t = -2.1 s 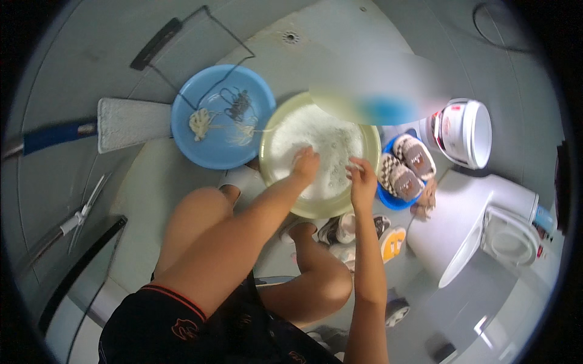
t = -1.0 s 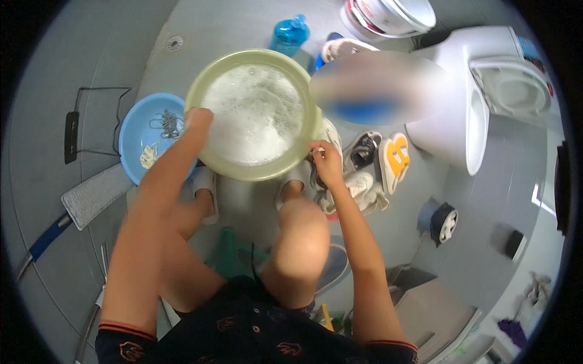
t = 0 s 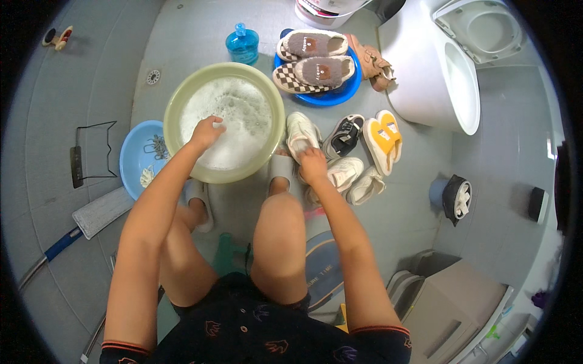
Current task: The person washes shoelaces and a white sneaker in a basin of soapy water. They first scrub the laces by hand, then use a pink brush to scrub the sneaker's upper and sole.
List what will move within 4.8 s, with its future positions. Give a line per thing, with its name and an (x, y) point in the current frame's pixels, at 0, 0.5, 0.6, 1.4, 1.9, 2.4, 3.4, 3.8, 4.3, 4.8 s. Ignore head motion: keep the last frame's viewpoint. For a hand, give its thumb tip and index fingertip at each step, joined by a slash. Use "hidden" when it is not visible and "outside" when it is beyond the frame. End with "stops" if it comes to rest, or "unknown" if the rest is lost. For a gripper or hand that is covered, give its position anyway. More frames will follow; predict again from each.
white sneaker with pale blue stripes: (303, 136) (303, 136) (303, 136) (303, 136) (300, 136) (308, 136) (246, 105) (235, 108) (222, 120) (213, 127)
pink scrub brush: (315, 213) (315, 213) (315, 213) (315, 213) (315, 213) (315, 213) (315, 213) (315, 213) (319, 219) (329, 233)
left hand: (223, 129)/(220, 122) (219, 118)/(220, 121) (212, 109)/(220, 114) (228, 108)/(228, 104) (224, 123)/(228, 111) (225, 127)/(225, 117) (233, 112)/(237, 110) (221, 106)/(231, 111) (205, 119)/(216, 120) (201, 125)/(211, 125)
right hand: (305, 162)/(301, 154) (287, 141)/(283, 132) (268, 135)/(268, 124) (238, 121)/(234, 109) (303, 143)/(312, 130) (327, 142)/(328, 134) (247, 130)/(254, 120) (253, 143)/(252, 131) (324, 215)/(324, 218) (331, 227)/(330, 229)

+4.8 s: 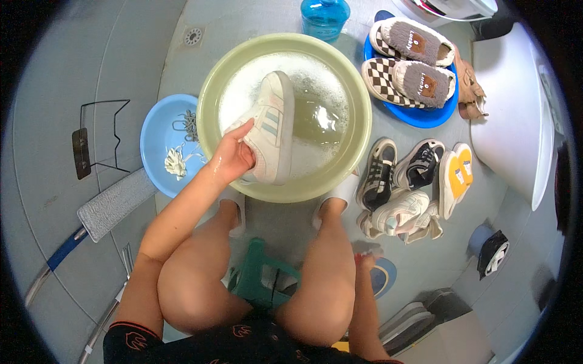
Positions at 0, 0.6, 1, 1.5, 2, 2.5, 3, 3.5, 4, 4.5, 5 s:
white sneaker with pale blue stripes: (269, 127) (249, 137) (251, 136) (244, 141) (241, 145) (244, 146) (243, 142) (249, 137) stops
pink scrub brush: (366, 254) (322, 127) (323, 129) (259, 111) (249, 110) (245, 110) (250, 104) (270, 141) (263, 123) (269, 127) (291, 141)
left hand: (252, 120)/(266, 121) (242, 130)/(251, 130) (241, 132)/(249, 130) (242, 135)/(248, 130) (240, 136)/(246, 131) (243, 139)/(247, 132) (243, 143)/(248, 135) (253, 153)/(255, 143) stops
right hand: (370, 250)/(369, 251) (326, 141)/(341, 111) (311, 136)/(315, 117) (265, 135)/(257, 113) (254, 129)/(248, 111) (250, 128)/(244, 110) (255, 117)/(248, 99) (279, 150)/(274, 128) (263, 137)/(258, 117) (270, 141)/(267, 122) (298, 149)/(295, 127)

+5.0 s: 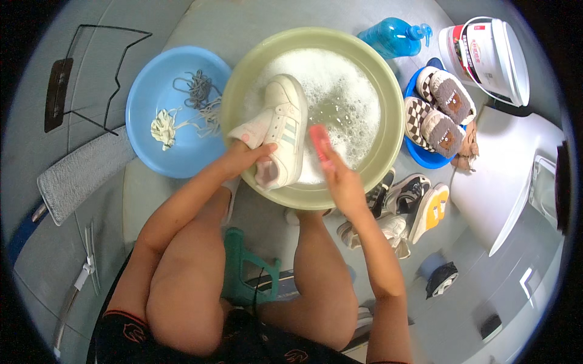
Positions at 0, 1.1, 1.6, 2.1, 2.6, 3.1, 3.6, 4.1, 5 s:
white sneaker with pale blue stripes: (280, 130) (273, 130) (271, 129) (279, 128) (286, 132) (316, 140) (315, 138) (318, 142) (293, 154)
pink scrub brush: (322, 148) (302, 153) (301, 147) (353, 155) (319, 127) (382, 107) (351, 124) (345, 131) (349, 149)
left hand: (272, 146)/(270, 136) (270, 144)/(269, 131) (270, 142)/(271, 131) (268, 144)/(271, 129) (278, 153)/(275, 139) (298, 170)/(296, 156) (305, 167)/(304, 157) (307, 168)/(309, 157) (294, 181)/(307, 156)
right hand: (327, 159)/(331, 136) (305, 169)/(308, 144) (303, 171)/(307, 146) (347, 169)/(354, 152) (330, 145)/(335, 118) (370, 132)/(375, 108) (352, 147)/(356, 122) (351, 149)/(353, 125) (346, 165)/(357, 147)

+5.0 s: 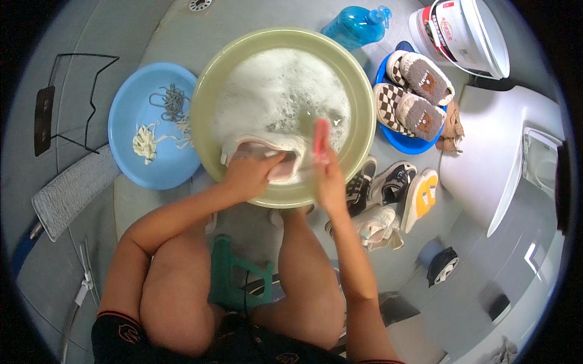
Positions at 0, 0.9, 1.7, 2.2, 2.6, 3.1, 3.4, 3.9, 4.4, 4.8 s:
white sneaker with pale blue stripes: (266, 155) (280, 119) (263, 126) (264, 132) (265, 129) (272, 131) (266, 153) (259, 142) (264, 127) (265, 129)
pink scrub brush: (322, 143) (332, 133) (278, 136) (291, 135) (299, 127) (350, 126) (287, 151) (337, 151) (345, 136) (309, 128)
left hand: (270, 181)/(281, 155) (261, 132)/(270, 126) (262, 147)/(268, 130) (260, 149)/(272, 134) (264, 147)/(275, 131) (265, 156)/(275, 140) (274, 176)/(284, 167) (265, 146)/(272, 152) (252, 127)/(270, 129) (252, 126)/(270, 131)
right hand: (319, 159)/(329, 140) (321, 152)/(342, 131) (285, 164)/(289, 135) (293, 162)/(297, 132) (300, 153)/(305, 124) (344, 143)/(359, 123) (289, 169)/(298, 143) (334, 167)/(347, 145) (334, 148)/(344, 138) (296, 154)/(315, 126)

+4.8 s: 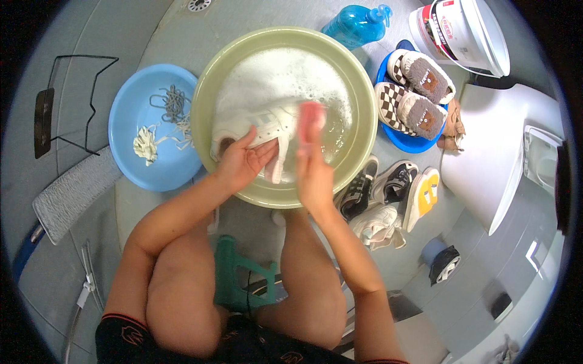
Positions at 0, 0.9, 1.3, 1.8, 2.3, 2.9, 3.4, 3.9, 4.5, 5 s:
white sneaker with pale blue stripes: (266, 129) (333, 87) (314, 92) (356, 120) (361, 138) (361, 138) (361, 138) (361, 138) (328, 148) (356, 154)
pink scrub brush: (310, 127) (359, 161) (361, 167) (364, 169) (379, 70) (373, 52) (368, 57) (359, 169) (365, 169) (369, 182)
left hand: (252, 127)/(271, 131) (304, 72)/(318, 79) (298, 80)/(298, 82) (317, 81)/(311, 68) (362, 15)/(390, 13) (357, 17)/(385, 13) (357, 16)/(381, 10) (282, 135)/(279, 136) (286, 146)/(293, 142) (322, 143)/(322, 141)
right hand: (298, 154)/(315, 126) (347, 175)/(366, 159) (347, 178)/(372, 162) (349, 182)/(370, 166) (381, 70)/(373, 61) (371, 56)/(364, 52) (366, 63)/(359, 59) (355, 181)/(349, 173) (358, 180)/(353, 175) (362, 194)/(357, 187)

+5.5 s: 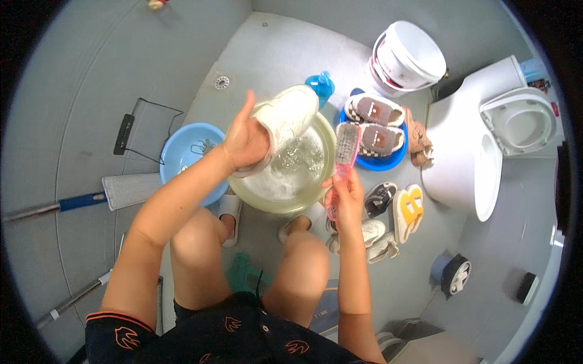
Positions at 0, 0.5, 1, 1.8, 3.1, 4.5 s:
white sneaker with pale blue stripes: (281, 123) (232, 120) (201, 126) (209, 117) (231, 122) (230, 124)
pink scrub brush: (344, 159) (318, 128) (294, 97) (282, 116) (285, 117) (265, 130)
left hand: (260, 97)/(294, 106) (253, 121)/(268, 117) (255, 112)/(275, 120) (272, 130)/(273, 125) (287, 149)/(284, 130) (285, 149)/(282, 126)
right hand: (337, 175)/(334, 169) (317, 149)/(314, 128) (297, 125)/(300, 98) (293, 136)/(300, 113) (288, 144)/(291, 120) (272, 152)/(273, 129)

